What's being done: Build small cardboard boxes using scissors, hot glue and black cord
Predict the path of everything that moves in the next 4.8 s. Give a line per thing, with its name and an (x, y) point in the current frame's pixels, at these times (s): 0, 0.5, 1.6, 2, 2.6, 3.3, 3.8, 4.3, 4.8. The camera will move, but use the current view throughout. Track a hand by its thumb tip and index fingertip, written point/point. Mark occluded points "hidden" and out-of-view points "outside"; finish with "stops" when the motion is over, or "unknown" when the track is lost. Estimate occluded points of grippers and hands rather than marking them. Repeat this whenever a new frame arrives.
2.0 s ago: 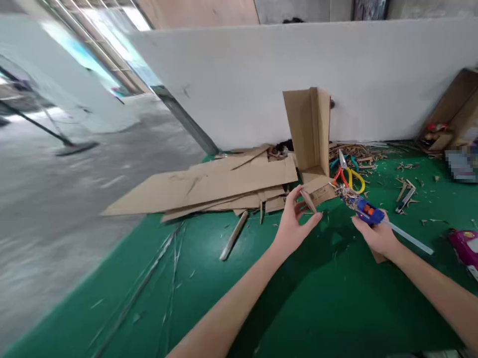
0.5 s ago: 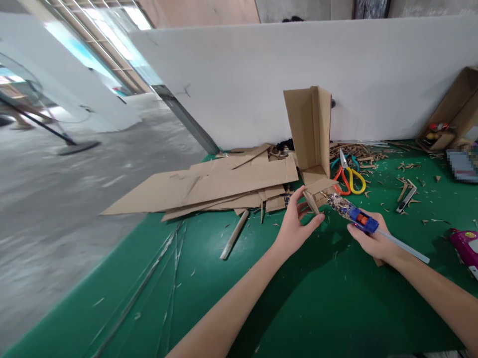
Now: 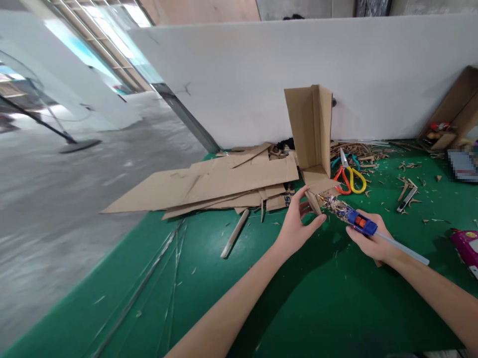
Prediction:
blue hot glue gun: (359, 222) (363, 219) (360, 221) (363, 218) (366, 216) (364, 213) stops
small cardboard box: (320, 195) (321, 194) (323, 195) (323, 195) (324, 198) (329, 207) stops
left hand: (323, 216)/(309, 187) (324, 215)/(310, 188) (324, 216)/(313, 188) (323, 215)/(312, 187) (324, 223)/(311, 189) (326, 223)/(318, 191) stops
right hand: (345, 228)/(357, 233) (348, 224)/(349, 225) (347, 228)/(350, 230) (348, 223)/(351, 228) (348, 221)/(354, 226) (349, 224)/(350, 220) (348, 222)/(348, 222) unknown

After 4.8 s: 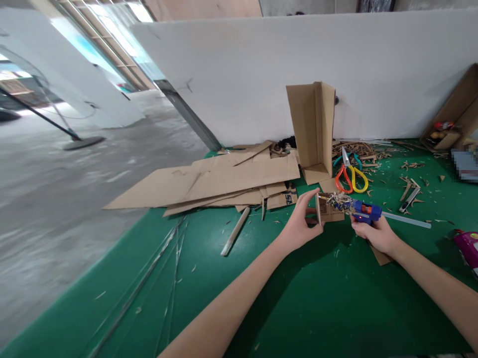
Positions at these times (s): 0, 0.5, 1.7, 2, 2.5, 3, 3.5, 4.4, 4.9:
small cardboard box: (329, 209) (329, 206) (325, 202) (325, 202) (324, 200) (321, 198) (321, 196) (319, 196) (322, 198)
left hand: (324, 224)/(322, 190) (325, 223)/(319, 189) (322, 219)/(315, 187) (322, 219)/(314, 187) (321, 218)/(313, 186) (321, 215)/(310, 185) (319, 213)/(309, 184) (320, 212)/(306, 183) (321, 215)/(311, 185)
right hand: (350, 223)/(353, 224) (350, 224)/(352, 225) (349, 227)/(354, 225) stops

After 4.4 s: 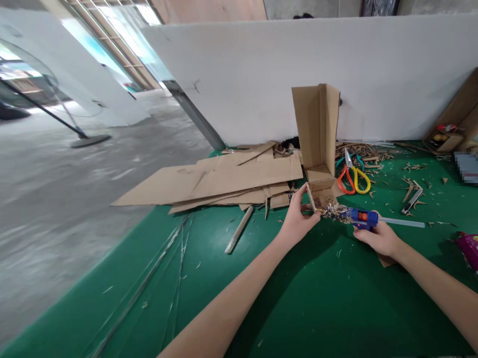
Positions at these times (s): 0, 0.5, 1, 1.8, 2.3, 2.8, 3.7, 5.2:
blue hot glue gun: (361, 218) (362, 215) (363, 216) (362, 217) (363, 216) (379, 184) (370, 187) (370, 187)
square cardboard panel: (386, 261) (386, 261) (386, 261) (386, 261) (386, 261) (386, 261) (382, 246) (350, 200)
right hand: (353, 234)/(358, 232) (352, 230)/(347, 226) (353, 230)/(351, 226) (354, 233)/(352, 230) (353, 230)/(350, 225) (379, 195)/(384, 178) (379, 251)/(385, 231) (355, 206)/(348, 204)

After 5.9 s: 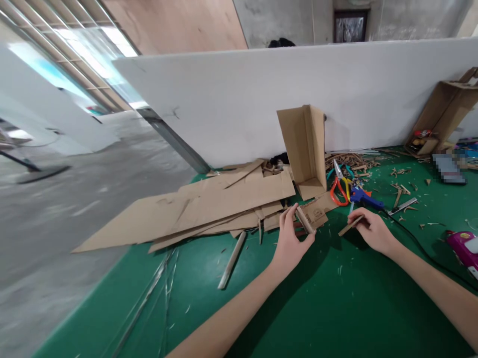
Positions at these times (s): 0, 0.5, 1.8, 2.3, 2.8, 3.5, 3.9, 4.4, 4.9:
small cardboard box: (311, 218) (312, 217) (317, 214) (321, 219) (327, 225) stops
square cardboard panel: (351, 226) (342, 218) (349, 218) (331, 237) (330, 232) (331, 230) (332, 230) (331, 229) (327, 227)
left hand: (314, 229)/(299, 205) (314, 229)/(300, 205) (317, 230)/(305, 204) (318, 234)/(312, 206) (323, 238)/(314, 207) (323, 240)/(315, 208) (324, 239)/(316, 208) (322, 239)/(315, 208) (321, 238)/(312, 203)
right hand: (356, 224)/(348, 219) (348, 221)/(344, 214) (349, 214)/(345, 213) (340, 233)/(344, 228) (339, 224)/(342, 225) (339, 223)/(342, 226) (338, 223)/(343, 226) (339, 222)/(344, 225) (337, 216)/(341, 221)

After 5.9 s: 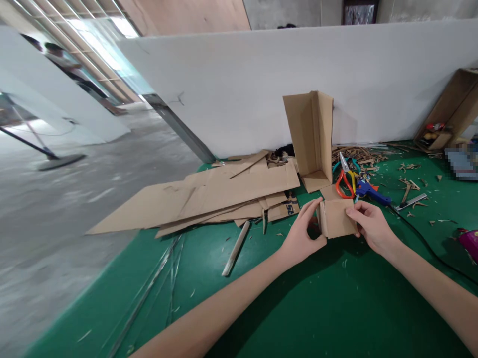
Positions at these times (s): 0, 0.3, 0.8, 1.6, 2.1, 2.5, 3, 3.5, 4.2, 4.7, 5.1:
small cardboard box: (337, 218) (337, 220) (337, 221) (330, 207) (330, 209) (329, 211) (329, 212) (329, 212) (334, 225) (346, 221) (338, 218)
square cardboard panel: (341, 218) (341, 221) (342, 222) (331, 206) (331, 210) (330, 212) (329, 213) (330, 212) (330, 219) (349, 241) (343, 236)
left hand: (325, 237)/(324, 199) (323, 237)/(323, 200) (320, 237)/(323, 200) (325, 229)/(319, 201) (319, 226)/(327, 211) (316, 229)/(326, 213) (315, 230)/(325, 211) (316, 230)/(327, 211) (318, 209)/(327, 211) (314, 214)/(320, 191) (335, 248)/(314, 186)
right hand: (345, 209)/(354, 215) (345, 211)/(356, 218) (346, 213)/(357, 220) (344, 218)/(342, 217) (346, 218)/(343, 219) (345, 228)/(338, 207) (345, 226)/(336, 210) (346, 226)/(338, 208) (360, 216)/(353, 195) (351, 211)/(352, 219) (346, 213)/(347, 221)

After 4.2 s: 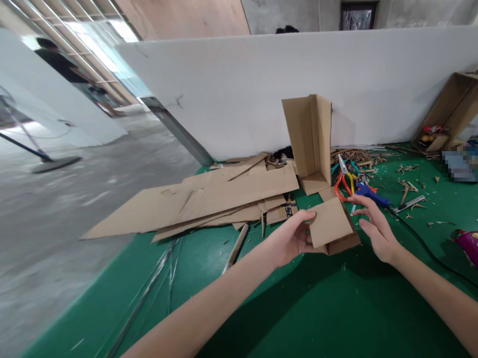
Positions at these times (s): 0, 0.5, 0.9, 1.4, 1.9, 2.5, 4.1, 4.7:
small cardboard box: (333, 228) (345, 223) (337, 221) (342, 225) (330, 211) (290, 178) (315, 198) (313, 196)
square cardboard panel: (329, 222) (349, 243) (343, 239) (346, 245) (337, 227) (297, 181) (322, 213) (320, 211)
left hand: (317, 212)/(326, 213) (313, 218)/(320, 194) (334, 252)/(313, 189) (325, 243)/(325, 204) (317, 227)/(313, 193) (297, 194)/(281, 182) (303, 213)/(299, 181) (302, 211)/(297, 181)
right hand: (359, 219)/(352, 197) (350, 213)/(352, 222) (345, 215)/(346, 223) (348, 211)/(350, 223) (358, 223)/(346, 216) (350, 224)/(345, 223) (334, 201)/(320, 196) (334, 204)/(320, 193)

